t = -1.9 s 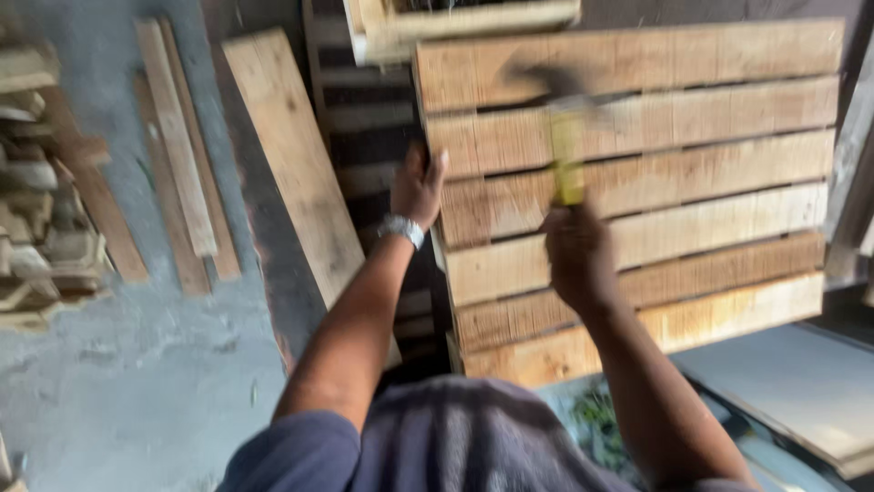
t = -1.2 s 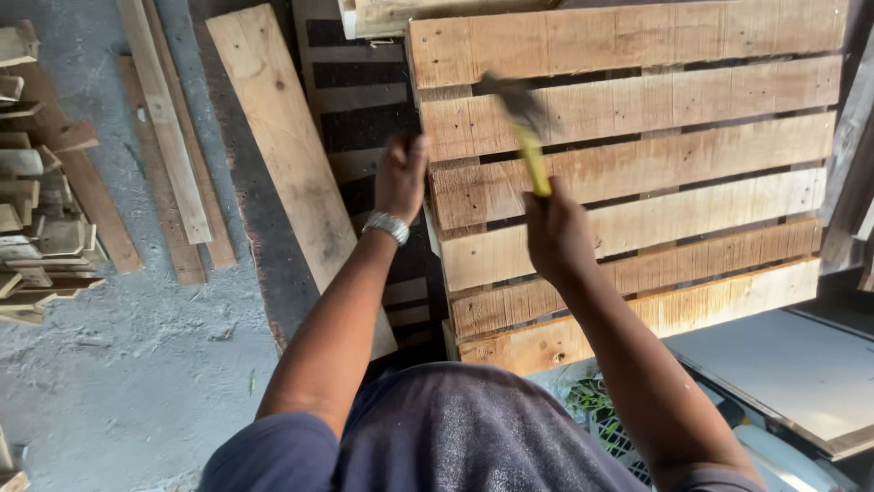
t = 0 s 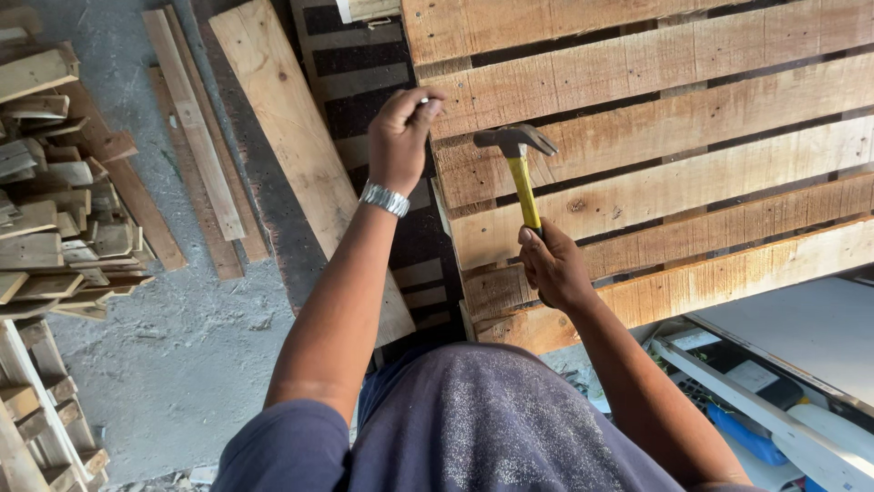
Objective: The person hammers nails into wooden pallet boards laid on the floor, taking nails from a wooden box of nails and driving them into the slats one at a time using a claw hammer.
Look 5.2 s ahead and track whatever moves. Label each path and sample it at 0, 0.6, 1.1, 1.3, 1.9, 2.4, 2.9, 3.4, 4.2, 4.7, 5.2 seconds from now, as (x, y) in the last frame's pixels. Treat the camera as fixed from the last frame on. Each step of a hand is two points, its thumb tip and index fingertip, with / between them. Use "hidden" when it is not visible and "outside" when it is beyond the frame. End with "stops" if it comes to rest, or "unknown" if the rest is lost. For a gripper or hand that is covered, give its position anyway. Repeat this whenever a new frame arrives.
claw hammer with yellow handle: (522, 180) (517, 159) (514, 149) (645, 138) (553, 120) (494, 156) (633, 138) (548, 200) (727, 256) (522, 209) (587, 236)
handful of nails: (414, 116) hidden hidden hidden (397, 221) (389, 202) (388, 201) (394, 206) (403, 213) (381, 302) (373, 294)
steel nail: (427, 100) (454, 110) (448, 117) (453, 114) hidden hidden (449, 101) (449, 101) (449, 101) hidden hidden
steel nail: hidden hidden hidden hidden hidden (413, 192) (408, 199) (474, 184) (467, 187) stops
left hand: (440, 96)/(447, 92) (460, 108)/(462, 105) (465, 109)/(467, 103) (464, 107)/(465, 92) (386, 192)/(394, 193) (400, 188)/(408, 188) (408, 196)/(414, 194) (473, 188)/(472, 185) (426, 205)/(426, 194) (374, 279)/(396, 289) (395, 294)/(398, 292)
right hand: (525, 230)/(527, 247) (530, 213)/(534, 214) (539, 211)/(545, 214) (577, 197)/(575, 199) (573, 180)/(561, 198) (524, 197)/(531, 216) (549, 194)/(546, 205) (565, 264)/(572, 268) (619, 273)/(597, 277) (553, 270)/(551, 278) (539, 263)/(539, 269)

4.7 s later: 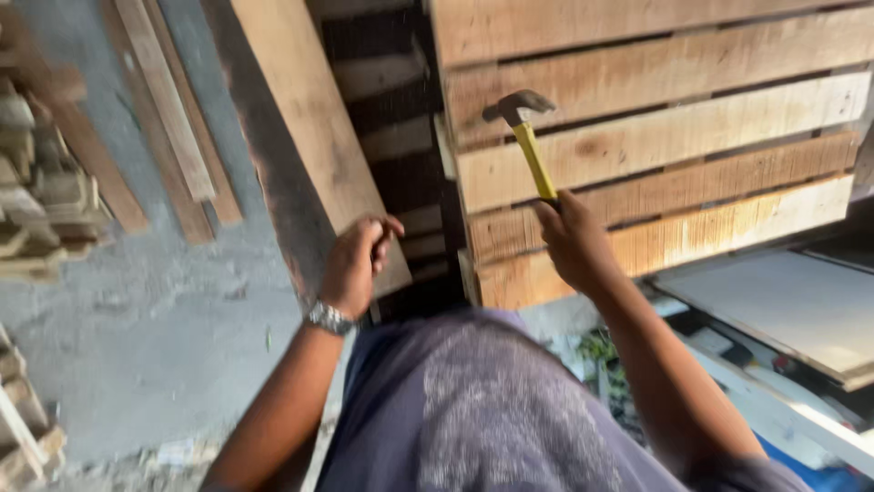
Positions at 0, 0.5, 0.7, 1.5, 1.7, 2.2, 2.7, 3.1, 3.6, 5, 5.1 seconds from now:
claw hammer with yellow handle: (530, 150) (600, 176) (534, 145) (548, 218) (574, 262) (639, 295) (527, 246) (534, 236) (611, 263) (567, 267) (564, 266)
handful of nails: (380, 246) (375, 234) (384, 242) hidden hidden hidden hidden hidden (392, 242) (421, 262) (409, 283)
steel nail: hidden (411, 235) (425, 228) (488, 199) (489, 202) (487, 199) hidden hidden hidden hidden hidden
left hand: (373, 221)/(396, 233) (399, 234)/(401, 233) (405, 245)/(414, 232) (490, 203)/(490, 193) (489, 204)/(491, 196) (487, 200)/(489, 194) (477, 165)/(438, 178) (484, 162)/(459, 161) (391, 231)/(400, 218) (439, 256)/(430, 256) (431, 276)/(421, 277)
right hand: (560, 214)/(557, 224) (548, 205)/(546, 212) (546, 201)/(551, 212) (555, 275)/(561, 278) (567, 303)/(569, 302) (581, 311)/(573, 310) (555, 290)/(554, 299) (543, 292)/(554, 298) (578, 299)/(570, 300) (581, 314)/(586, 309) (572, 304)/(582, 300)

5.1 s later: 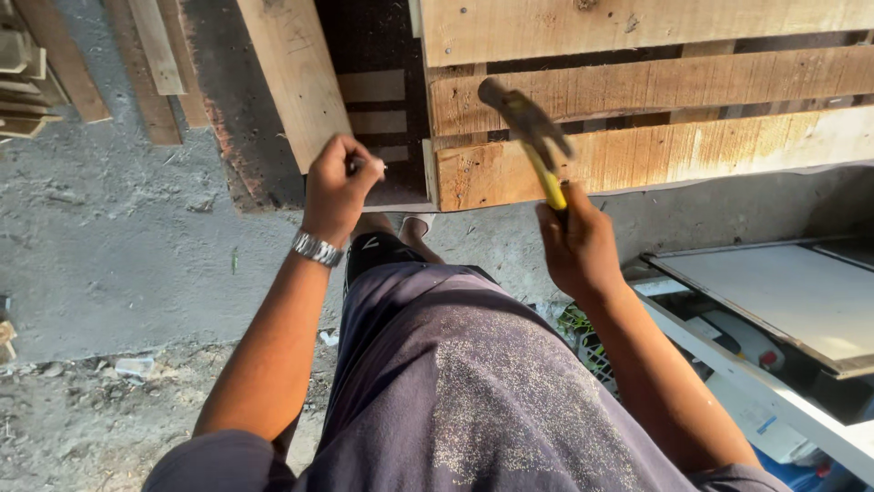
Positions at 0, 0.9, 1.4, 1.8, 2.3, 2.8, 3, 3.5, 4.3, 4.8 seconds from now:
claw hammer with yellow handle: (539, 161) (520, 155) (522, 152) (582, 142) (706, 149) (557, 155) (571, 121) (766, 265) (493, 147) (532, 215)
handful of nails: (354, 164) hidden hidden hidden hidden hidden hidden hidden hidden (376, 172)
steel nail: (380, 168) (444, 107) (452, 103) (456, 106) (452, 105) (451, 91) (451, 91) (451, 91) hidden hidden
left hand: (382, 161)/(370, 160) (443, 106)/(441, 103) (450, 98)/(452, 90) (449, 108)/(456, 101) (451, 104)/(451, 100) (398, 183)/(403, 177) (457, 181)/(429, 146) (453, 182)/(425, 134) (453, 178)/(429, 135) (384, 165)/(390, 160)
right hand: (543, 208)/(556, 207) (527, 206)/(540, 211) (528, 206)/(541, 216) (566, 218)/(573, 220) (598, 231)/(594, 222) (536, 200)/(549, 211) (563, 203)/(567, 206) (582, 223)/(575, 212) (512, 210)/(529, 213) (537, 260)/(547, 263)

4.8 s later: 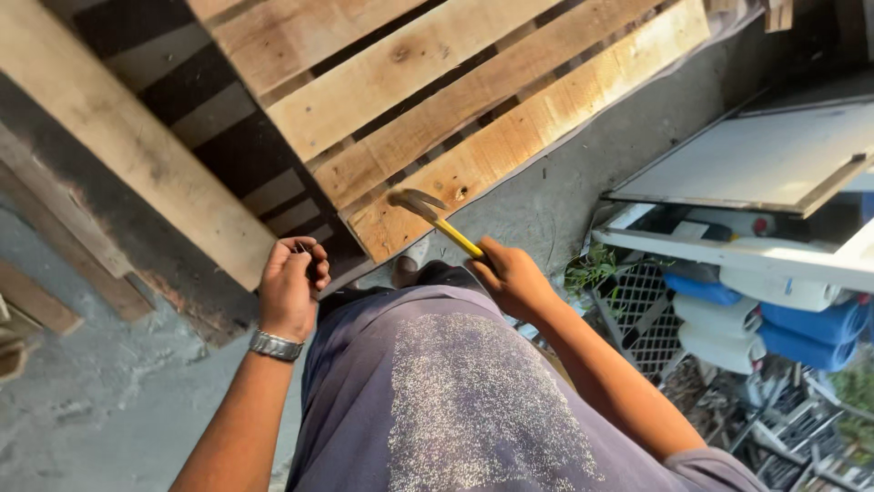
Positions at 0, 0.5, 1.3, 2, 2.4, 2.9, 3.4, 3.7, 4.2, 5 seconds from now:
claw hammer with yellow handle: (447, 230) (576, 173) (609, 109) (614, 142) (623, 153) (634, 136) (621, 120) (616, 112) (618, 99) (607, 113)
handful of nails: (306, 260) (438, 141) (499, 162) hidden hidden (516, 111) hidden hidden hidden hidden
left hand: (309, 250)/(313, 244) (452, 135)/(459, 134) (499, 143)/(511, 144) (540, 148)/(542, 125) (534, 128)/(520, 127) (528, 105)/(518, 78) (547, 92)/(544, 88) (556, 90)/(552, 85) (562, 90)/(561, 83) (557, 98)/(558, 88)
right hand: (469, 263)/(480, 261) (586, 216)/(586, 219) (623, 146)/(621, 159) (621, 181)/(622, 193) (639, 187)/(633, 195) (657, 168)/(652, 172) (645, 155)/(644, 164) (639, 147)/(639, 152) (647, 134)/(645, 129) (633, 149)/(634, 140)

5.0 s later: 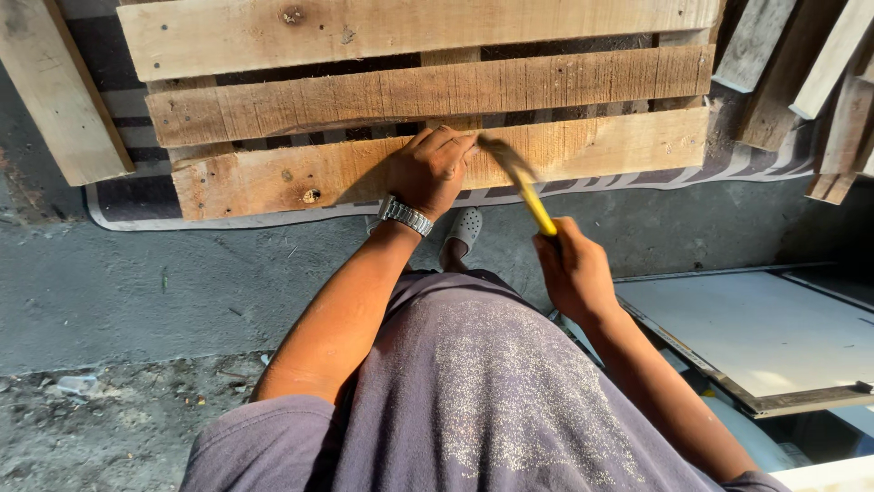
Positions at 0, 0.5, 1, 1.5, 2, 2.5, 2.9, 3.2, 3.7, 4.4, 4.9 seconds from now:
claw hammer with yellow handle: (529, 194) (516, 192) (540, 166) (669, 229) (509, 158) (525, 184) (523, 191) (525, 188) (523, 188) (546, 212) (597, 245)
steel nail: hidden hidden hidden hidden hidden hidden hidden (446, 152) (430, 143) (445, 150) (444, 151)
left hand: (468, 150)/(471, 139) (396, 135)/(385, 144) (397, 140)/(386, 152) (382, 139)/(372, 125) (351, 124)/(362, 110) (432, 154)/(435, 152) (406, 162)/(407, 150) (437, 149)/(451, 142) (427, 145)/(427, 143) (446, 150)/(444, 147) (418, 138)/(425, 124)
right hand: (538, 246)/(545, 237) (543, 234)/(553, 228) (561, 222)/(561, 227) (572, 224)/(571, 224) (534, 206)/(546, 205) (530, 229)/(532, 241) (523, 235)/(522, 245) (530, 233)/(527, 241) (528, 234)/(527, 242) (543, 248)/(543, 232) (552, 261)/(550, 250)

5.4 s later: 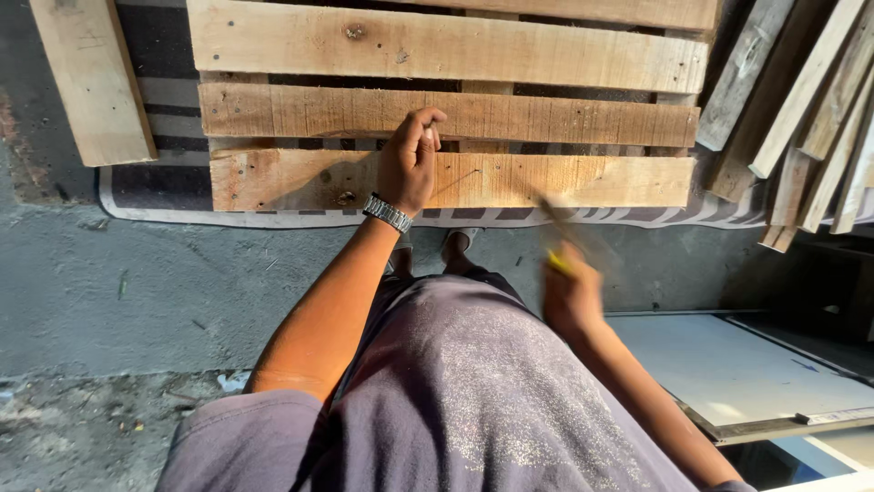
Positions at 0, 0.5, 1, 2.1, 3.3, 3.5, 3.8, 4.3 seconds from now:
claw hammer with yellow handle: (557, 239) (516, 216) (543, 201) (555, 202) (616, 144) (557, 152) (575, 155) (557, 144)
handful of nails: (429, 137) (421, 140) (420, 135) hidden hidden hidden hidden (434, 199)
steel nail: hidden hidden hidden (493, 112) (515, 109) stops
left hand: (429, 127)/(441, 114) (443, 136)/(440, 127) (433, 129)/(439, 122) (476, 119)/(480, 112) (506, 116)/(505, 113) (507, 117)/(505, 113) (494, 114)/(497, 104) (437, 199)/(448, 178)
right hand: (541, 251)/(545, 255) (532, 260)/(542, 262) (543, 245)/(547, 234) (570, 245)/(575, 246) (628, 171)/(605, 177) (578, 206)/(583, 205) (582, 198)/(583, 199) (578, 200)/(581, 207)

